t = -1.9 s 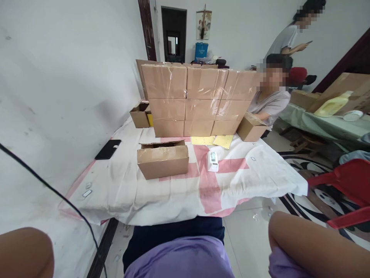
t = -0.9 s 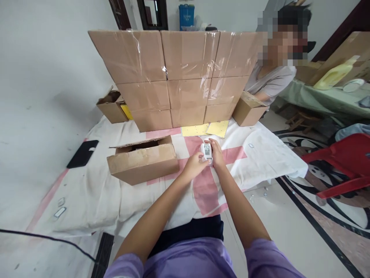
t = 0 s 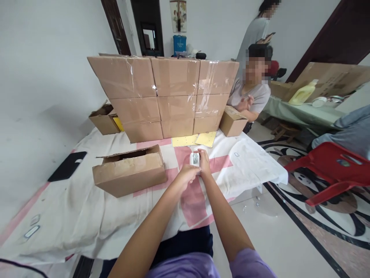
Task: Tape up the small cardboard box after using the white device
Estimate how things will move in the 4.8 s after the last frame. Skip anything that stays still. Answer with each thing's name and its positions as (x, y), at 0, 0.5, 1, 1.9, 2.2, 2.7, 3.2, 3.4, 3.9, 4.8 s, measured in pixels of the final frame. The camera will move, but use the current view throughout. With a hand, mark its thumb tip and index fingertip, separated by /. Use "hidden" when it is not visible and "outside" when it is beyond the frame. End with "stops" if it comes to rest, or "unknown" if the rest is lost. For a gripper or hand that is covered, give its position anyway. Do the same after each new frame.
left hand: (202, 168)/(195, 171) (198, 173)/(194, 176) (197, 172)/(194, 175) (195, 175)/(194, 167) (195, 175)/(198, 171) (195, 174)/(196, 171) (197, 172)/(194, 167) (198, 174)/(195, 170) stops

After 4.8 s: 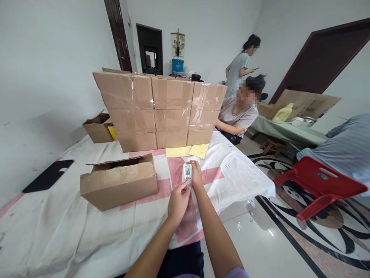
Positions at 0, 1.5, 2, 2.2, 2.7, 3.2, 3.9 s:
small cardboard box: (120, 183) (120, 183) (120, 183) (120, 183) (120, 183) (128, 178) (131, 177)
strip of clear tape: hidden hidden (177, 187) (164, 186) (121, 180) (124, 166) (128, 164)
left hand: (189, 187)/(190, 179) (188, 192)/(183, 189) (169, 193)/(162, 194) (147, 197)/(137, 202) (109, 185)/(108, 184) (115, 177)/(124, 173) (118, 177)/(126, 171)
right hand: (192, 162)/(190, 162) (192, 161)/(190, 163) (195, 163)/(194, 161) (179, 172)/(178, 170) (130, 177)/(131, 183) (128, 165)/(133, 167) (135, 163)/(140, 154)

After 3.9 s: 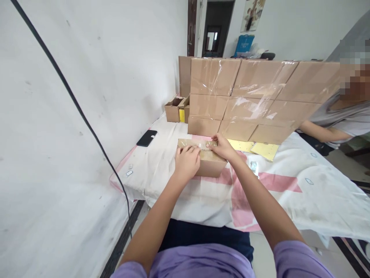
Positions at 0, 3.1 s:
right hand: (208, 146)/(211, 139) (223, 162)/(224, 163)

